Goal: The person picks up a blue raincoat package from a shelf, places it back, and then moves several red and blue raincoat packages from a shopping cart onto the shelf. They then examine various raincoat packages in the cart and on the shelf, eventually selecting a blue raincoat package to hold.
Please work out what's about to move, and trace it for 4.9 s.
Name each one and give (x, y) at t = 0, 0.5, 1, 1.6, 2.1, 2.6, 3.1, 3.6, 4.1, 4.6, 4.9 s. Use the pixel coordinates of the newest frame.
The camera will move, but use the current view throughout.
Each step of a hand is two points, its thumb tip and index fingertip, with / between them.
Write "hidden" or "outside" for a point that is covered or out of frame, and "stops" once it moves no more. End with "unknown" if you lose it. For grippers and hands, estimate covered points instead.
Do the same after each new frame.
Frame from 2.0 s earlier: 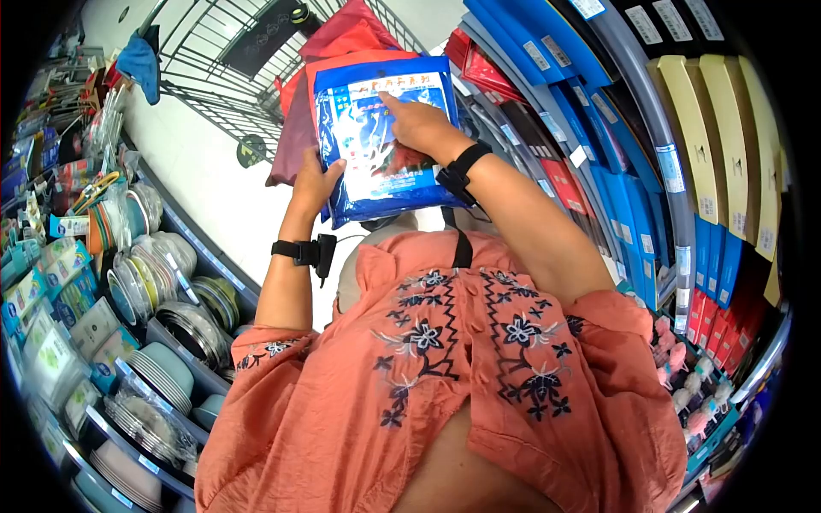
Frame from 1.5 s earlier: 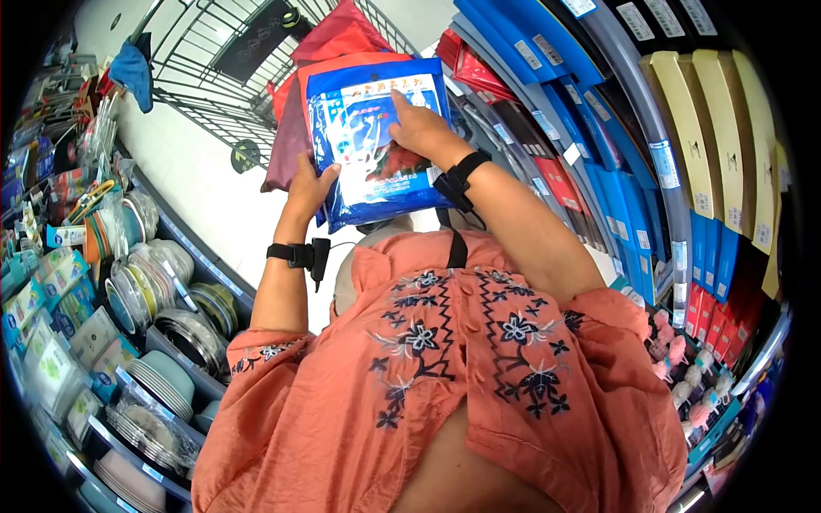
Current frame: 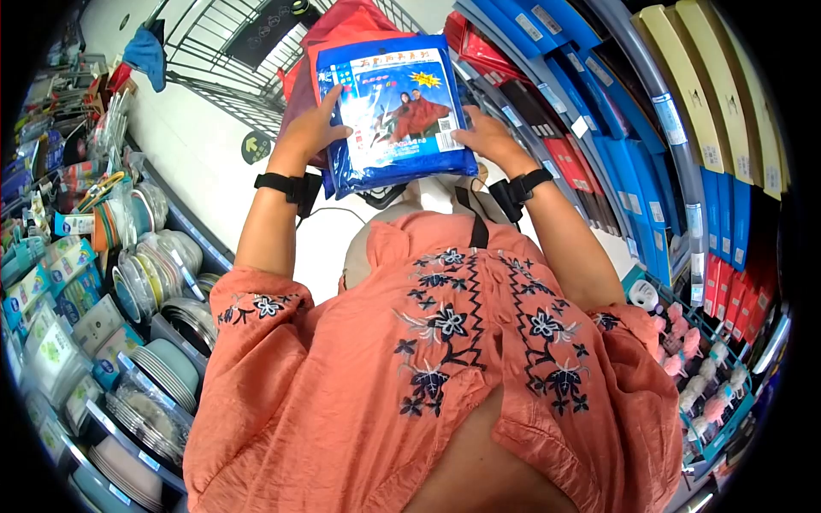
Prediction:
left hand: (347, 132)/(340, 88) (349, 144)/(345, 105) (351, 175)/(354, 140) (353, 193)/(353, 163) (348, 161)/(325, 140) (340, 141)/(329, 151) (344, 144)/(344, 156) (345, 153)/(336, 155) stops
right hand: (454, 135)/(465, 107) (453, 136)/(466, 117) (453, 136)/(466, 122) (452, 138)/(464, 135) (451, 138)/(462, 139) (451, 137)/(450, 138) (453, 136)/(450, 136) (619, 64)/(594, 73) unknown

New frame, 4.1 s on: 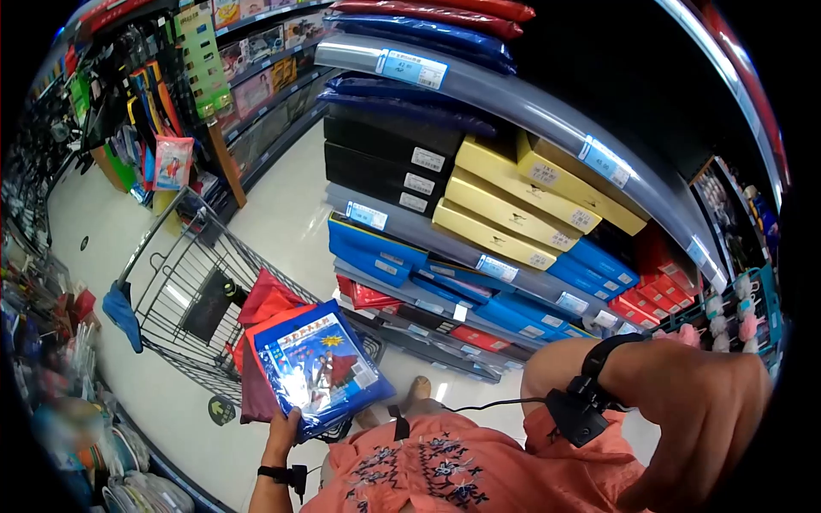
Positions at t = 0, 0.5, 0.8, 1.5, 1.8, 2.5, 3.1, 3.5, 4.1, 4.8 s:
blue raincoat package: (319, 368) (319, 368) (320, 367) (322, 369) (323, 367) (318, 367) (275, 321) (368, 62) outside hidden
left hand: (297, 410)/(293, 413) (297, 408)/(292, 409) (297, 409)/(292, 413) (293, 407)/(296, 408) (292, 402)/(297, 400) (279, 402)/(281, 396) (238, 395)/(231, 373) (161, 175)/(185, 134) outside (402, 9)/outside

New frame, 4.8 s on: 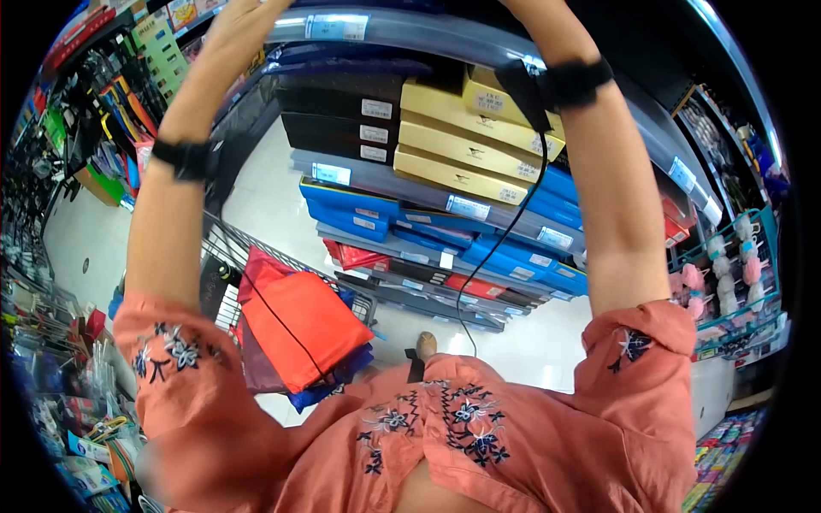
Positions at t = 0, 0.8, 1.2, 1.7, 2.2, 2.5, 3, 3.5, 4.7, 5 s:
red raincoat package: (304, 328) (304, 328) (301, 326) (302, 325) (298, 326) (297, 327) (288, 329) (256, 333) (313, 340) (314, 341)
left hand: outside (211, 377)/(217, 374) (244, 391)/(247, 389) (280, 360)/(273, 362) (275, 356)/(277, 370) (283, 372)/(277, 378) (261, 366)/(276, 367) (225, 350)/(221, 334) (287, 383)/(281, 382) (288, 382)/(281, 382)
right hand: outside (346, 311)/(349, 304) (344, 322)/(349, 309) (346, 320)/(350, 319) (329, 309)/(333, 312) (329, 312)/(329, 315) (321, 312)/(319, 306) (312, 337)/(313, 333) (350, 333)/(345, 335) (352, 335)/(349, 336)

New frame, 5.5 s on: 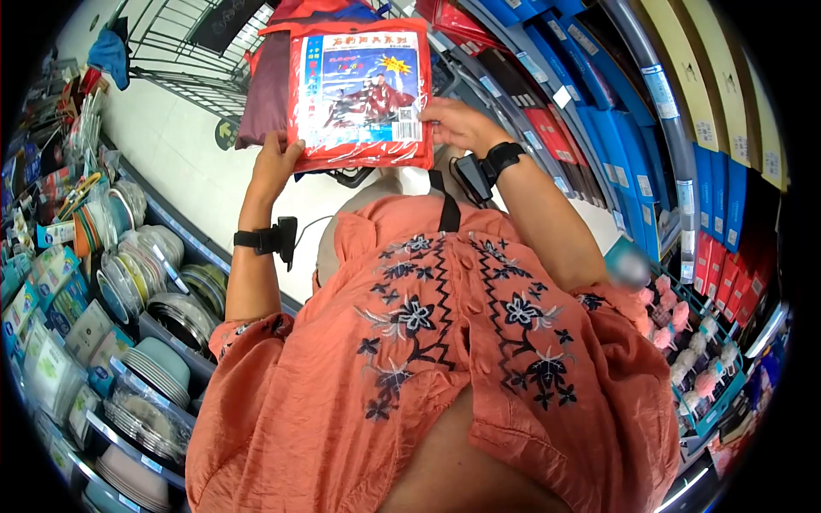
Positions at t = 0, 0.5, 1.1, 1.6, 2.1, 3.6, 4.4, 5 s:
red raincoat package: (361, 96) (360, 83) (352, 63) outside hidden hidden hidden hidden
left hand: (299, 143)/(290, 140) (295, 114)/(287, 131) (272, 111)/(276, 112) (189, 102)/(196, 85) unknown
right hand: (417, 115)/(408, 110) (417, 102)/(404, 92) (414, 87)/(405, 71) (422, 57)/outside unknown

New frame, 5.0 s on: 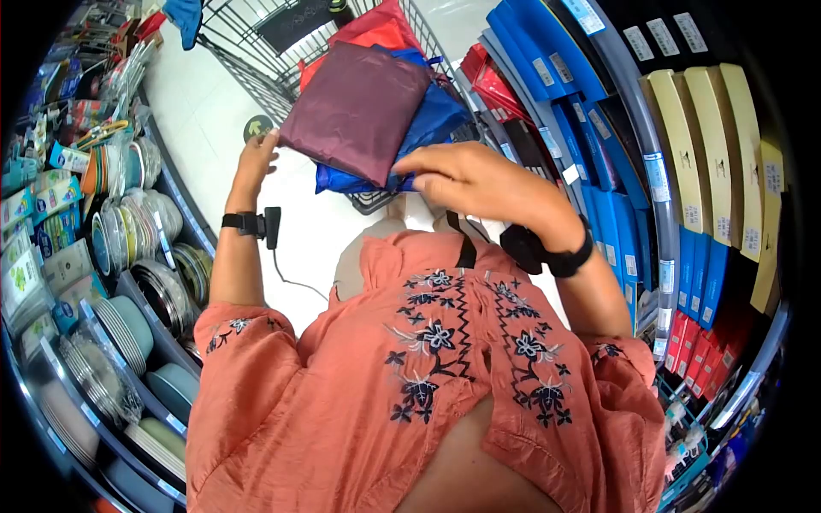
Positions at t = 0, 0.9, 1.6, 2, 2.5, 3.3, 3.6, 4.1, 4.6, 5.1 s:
maroon raincoat package: (355, 110) (341, 50) (376, 128) (377, 127) (383, 125) stops
blue cleaning cloth: (183, 17) (183, 17) (183, 17) (183, 17) (183, 17) (183, 17) (183, 17) (180, 8) outside outside
left hand: (276, 129)/(276, 138) (333, 93)/(313, 80) (319, 156)/(308, 145) (328, 161)/(312, 159) (332, 168)/(319, 158) (213, 40)/(205, 38) (213, 27)/(209, 21) (206, 26)/(200, 22) (173, 1)/outside unknown
right hand: (424, 184)/(405, 170) (433, 86)/(407, 107) (419, 167)/(420, 170) (427, 162)/(423, 164) (432, 161)/(435, 169) (446, 171)/(450, 174) (439, 161)/(442, 167) (465, 161)/(464, 163) (462, 143)/(461, 144) (526, 119)/outside

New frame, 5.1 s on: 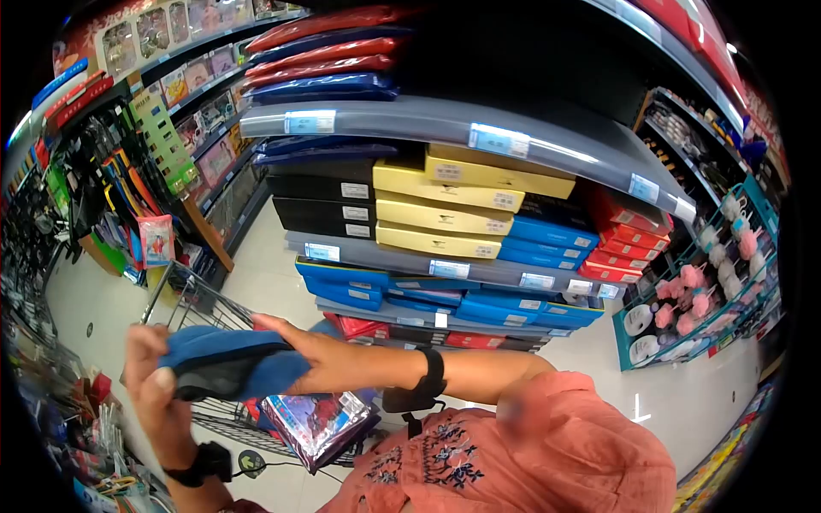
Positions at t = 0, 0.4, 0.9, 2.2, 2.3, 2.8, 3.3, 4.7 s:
blue cleaning cloth: (231, 363) (361, 175) (289, 135) (533, 109) (472, 99) hidden hidden (594, 132)
left hand: (157, 373)/(156, 344) (258, 230)/(259, 185) (302, 276)/(293, 250) (368, 308)/(372, 302) (365, 311)/(368, 305) (321, 337)/(323, 334) (330, 333)/(333, 333) (359, 326)/(363, 325)
right hand: (284, 384)/(260, 324) (453, 170)/(413, 102) (296, 81)/(281, 57) (545, 100)/(527, 83) (490, 86)/(470, 65) (589, 111)/(582, 104) (510, 82)/(499, 66) (574, 123)/(570, 108)

